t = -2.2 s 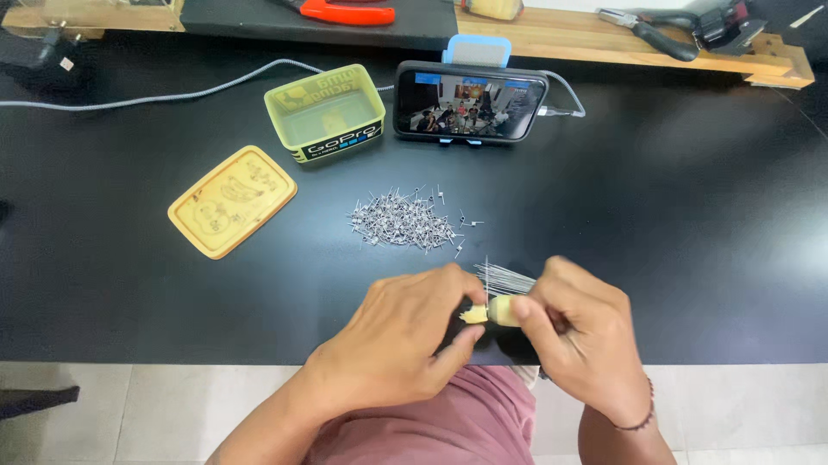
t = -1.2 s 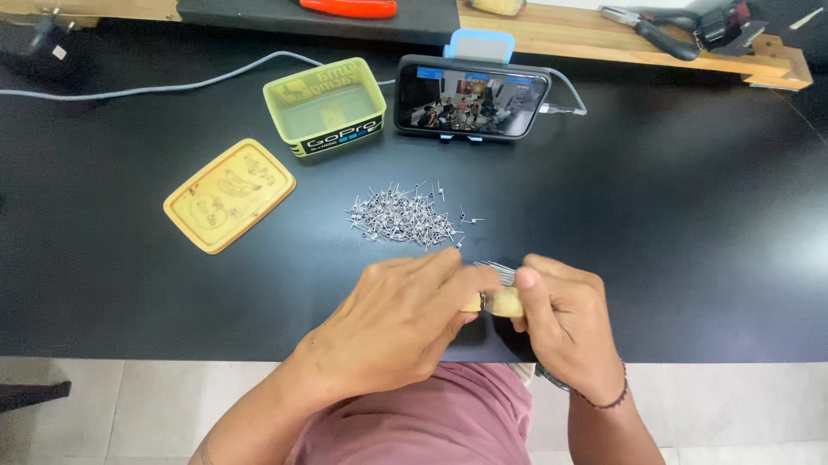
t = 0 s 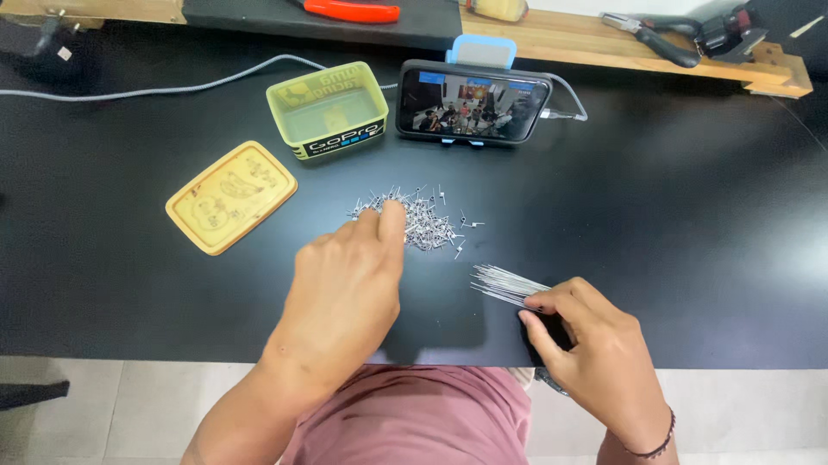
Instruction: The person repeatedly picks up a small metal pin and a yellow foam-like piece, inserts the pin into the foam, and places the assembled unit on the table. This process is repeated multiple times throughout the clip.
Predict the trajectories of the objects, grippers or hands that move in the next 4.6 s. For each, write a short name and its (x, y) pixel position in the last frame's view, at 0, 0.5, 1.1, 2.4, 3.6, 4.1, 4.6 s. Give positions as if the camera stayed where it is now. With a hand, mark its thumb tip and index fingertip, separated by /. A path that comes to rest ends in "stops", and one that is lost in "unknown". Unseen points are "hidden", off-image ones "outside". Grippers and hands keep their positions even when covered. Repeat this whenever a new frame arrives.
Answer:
black winding tool with yellow tip and metal rod: (453, 307) (438, 310) (464, 366) (460, 302) (482, 314) (480, 309) (477, 305)
yellow-taped wooden twisting handle: (541, 318) (588, 337) hidden (524, 300) (511, 312) (511, 307) (510, 303)
thin metal wire pin: (502, 297) (510, 297) (492, 352) (481, 305) hidden hidden (489, 301)
left hand: (352, 274)/(384, 247) (441, 326)/(440, 303) (465, 376)/(468, 358) (468, 320)/(474, 297) (471, 311)/(510, 293) (461, 313)/(506, 294) (469, 291)/(467, 302)
right hand: (529, 315)/(527, 307) (548, 312)/(543, 314) (522, 320)/(496, 342) (527, 318)/(541, 284) (532, 280)/(519, 337) (534, 274)/(535, 332) (532, 276)/(536, 328)

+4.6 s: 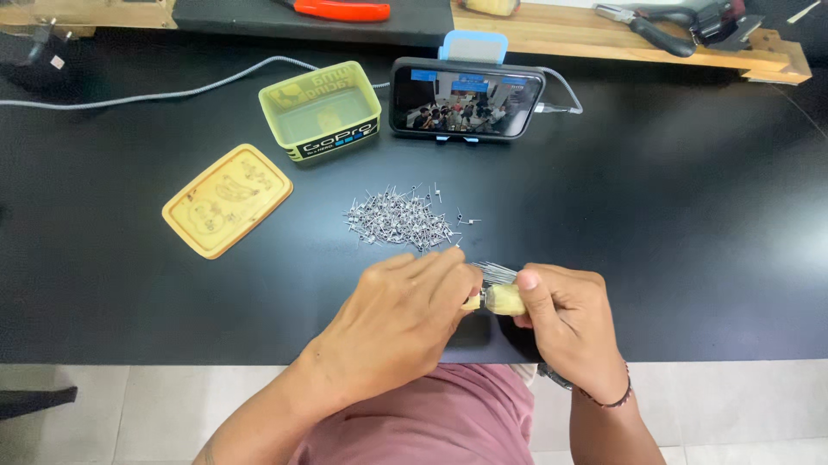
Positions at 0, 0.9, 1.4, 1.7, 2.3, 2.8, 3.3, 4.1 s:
black winding tool with yellow tip and metal rod: (472, 302) (431, 267) (410, 250) (425, 285) (468, 362) (457, 314) (459, 303) (484, 312)
yellow-taped wooden twisting handle: (506, 300) hidden hidden (581, 320) (567, 336) (554, 352) (523, 299) (512, 307)
thin metal wire pin: hidden (499, 294) (501, 294) (514, 295) (492, 351) (475, 317) (478, 304) hidden
left hand: (463, 289)/(462, 300) (363, 263)/(390, 248) (416, 273)/(397, 254) (440, 308)/(432, 273) (468, 371)/(472, 352) (456, 329)/(475, 311) (467, 322)/(472, 295) (477, 321)/(507, 288)
right hand: (527, 272)/(533, 324) (525, 313)/(522, 309) (529, 305)/(529, 307) (548, 303)/(542, 308) (524, 317)/(500, 340) (501, 337)/(484, 323) (527, 324)/(537, 294) (530, 292)/(507, 276)

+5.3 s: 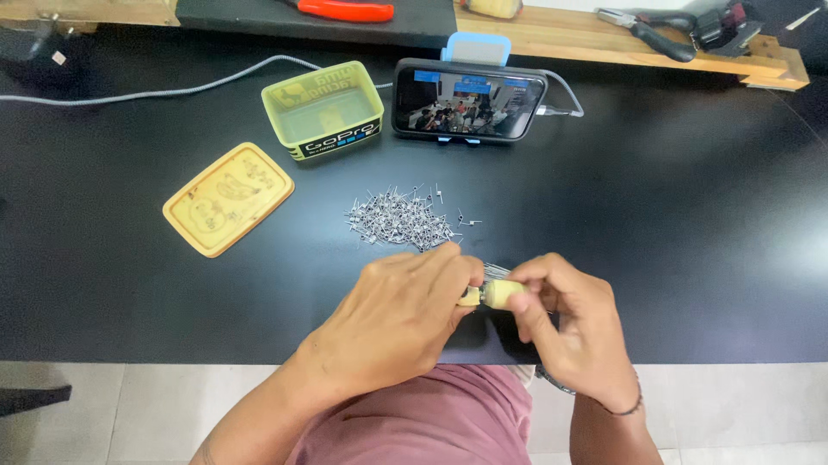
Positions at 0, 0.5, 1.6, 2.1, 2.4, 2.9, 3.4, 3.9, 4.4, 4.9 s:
black winding tool with yellow tip and metal rod: (470, 297) (455, 280) (471, 367) (470, 331) (456, 306) (468, 306) (480, 319) (474, 306) (474, 303) (470, 299)
yellow-taped wooden twisting handle: (503, 294) (539, 282) hidden hidden (525, 294) (518, 304) (513, 318) (509, 302) (509, 302) (505, 296)
thin metal wire pin: (483, 294) (473, 275) hidden hidden hidden hidden hidden hidden hidden hidden
thin metal wire pin: hidden (497, 296) (493, 360) (486, 335) (483, 313) (487, 309) (494, 321) (487, 328) (487, 312) (483, 298)
left hand: (466, 301)/(469, 288) (448, 288)/(448, 280) (473, 374)/(477, 358) (470, 342)/(497, 324) (468, 326)/(470, 302) (477, 323)/(483, 302) (482, 338)/(478, 309) (474, 314)/(474, 298) (477, 309)/(473, 296) (469, 303)/(466, 292)
right hand: (513, 292)/(510, 293) (548, 290)/(531, 270) (518, 335)/(504, 344) (518, 328)/(505, 338) (546, 318)/(516, 316) (519, 322)/(533, 293) (525, 304)/(537, 324) (509, 314)/(517, 294) (518, 297)/(516, 295) (516, 292)/(512, 293)

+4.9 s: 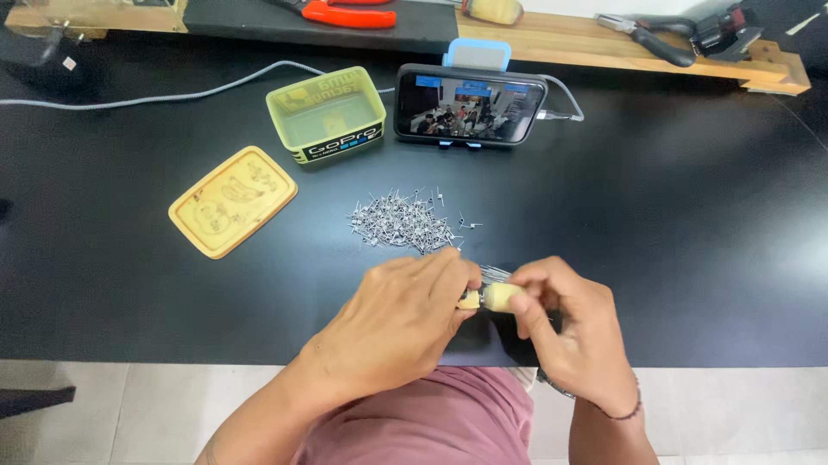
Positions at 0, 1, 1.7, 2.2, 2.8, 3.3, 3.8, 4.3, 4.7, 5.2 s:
black winding tool with yellow tip and metal rod: (468, 300) (415, 244) (473, 360) (471, 321) (465, 302) (472, 305) (478, 305) (474, 299) stops
yellow-taped wooden twisting handle: (503, 297) hidden hidden (569, 344) (529, 302) (514, 304) (513, 304) (512, 299) stops
thin metal wire pin: hidden (511, 303) (496, 350) (488, 325) (487, 306) (486, 342) (488, 334) (485, 316) (486, 300) (492, 294)
left hand: (468, 303)/(465, 293) (412, 260)/(410, 243) (474, 369)/(481, 351) (467, 335)/(494, 312) (470, 319)/(478, 295) (476, 318)/(480, 300) (480, 312)/(492, 289) (477, 310)/(478, 290) (476, 305)/(483, 288) (478, 299)/(476, 293)
right hand: (514, 293)/(511, 294) (534, 313)/(534, 319) (524, 318)/(505, 337) (517, 320)/(506, 329) (527, 323)/(532, 294) (514, 315)/(525, 292) (514, 321)/(529, 295) (512, 316)/(523, 289) (512, 315)/(527, 293) (526, 280)/(520, 307)

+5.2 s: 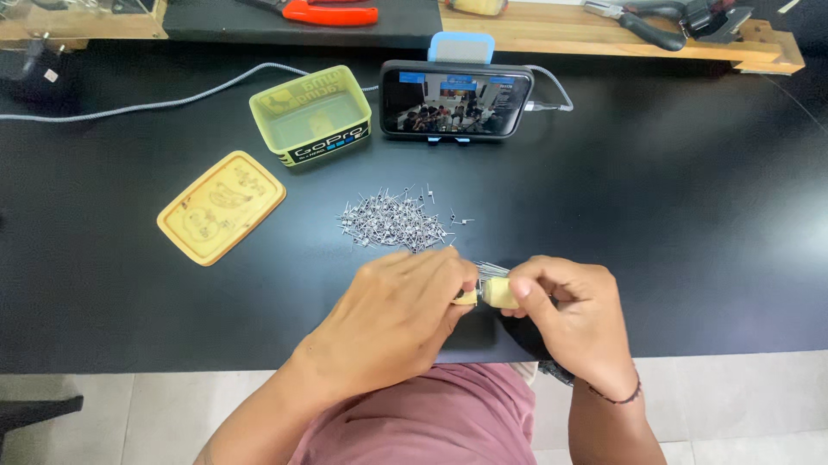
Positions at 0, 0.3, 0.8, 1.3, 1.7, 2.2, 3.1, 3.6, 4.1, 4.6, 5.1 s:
black winding tool with yellow tip and metal rod: (466, 297) (461, 299) (466, 301) (446, 279) (386, 238) (403, 291) (452, 353) (439, 310) (452, 307) (474, 316) (472, 312)
yellow-taped wooden twisting handle: (502, 292) (513, 295) (503, 297) (534, 272) (546, 307) (561, 352) (552, 354) (514, 306) (490, 304) (503, 310) (496, 304)
thin metal wire pin: (480, 292) (477, 295) (480, 296) (465, 274) hidden hidden hidden hidden hidden hidden hidden
thin metal wire pin: hidden hidden hidden (503, 299) (498, 300) (504, 325) (470, 355) (470, 315) (468, 310) (472, 308) (476, 306)
left hand: (465, 297)/(463, 292) (465, 322)/(457, 293) (464, 300)/(465, 292) (447, 288)/(440, 272) (342, 256)/(363, 248) (420, 309)/(402, 273) (455, 362)/(462, 346) (449, 326)/(454, 303) (458, 318)/(462, 302) (466, 322)/(492, 294) (457, 317)/(488, 290)
right hand: (514, 276)/(510, 304) (511, 306)/(514, 280) (518, 269)/(523, 322) (546, 279)/(536, 260) (500, 343)/(515, 305) (517, 330)/(519, 342) (495, 327)/(482, 346) (516, 325)/(525, 298) (505, 312)/(503, 304) (522, 293)/(497, 277) (514, 288)/(491, 272)

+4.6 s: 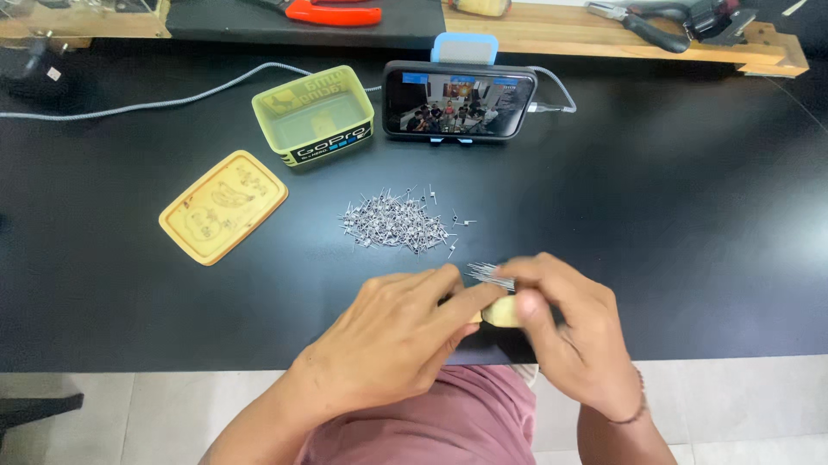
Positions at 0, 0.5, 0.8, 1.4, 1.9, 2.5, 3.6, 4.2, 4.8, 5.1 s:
black winding tool with yellow tip and metal rod: (475, 316) (472, 312) (470, 308) (470, 304) (456, 306) (439, 309) (461, 322) (456, 309) (480, 325) (466, 306)
yellow-taped wooden twisting handle: (503, 311) (497, 305) (500, 304) (502, 299) (540, 309) (592, 323) (563, 353) (522, 306) (514, 322) (504, 304)
thin metal wire pin: hidden hidden hidden hidden hidden (523, 290) (477, 329) (480, 310) (493, 321) (477, 335)
left hand: (466, 323)/(492, 295) (458, 318)/(489, 290) (454, 308)/(483, 291) (457, 291)/(466, 297) (414, 276)/(382, 243) (453, 334)/(444, 303) (459, 336)/(477, 316) (464, 332)/(472, 304) (475, 327)/(507, 307) (467, 315)/(472, 296)
right hand: (523, 294)/(498, 277) (514, 288)/(492, 272) (516, 279)/(532, 319) (519, 272)/(522, 326) (528, 294)/(522, 301) (545, 302)/(538, 297) (494, 341)/(488, 335) (525, 327)/(536, 297) (539, 290)/(547, 344) (506, 322)/(519, 296)

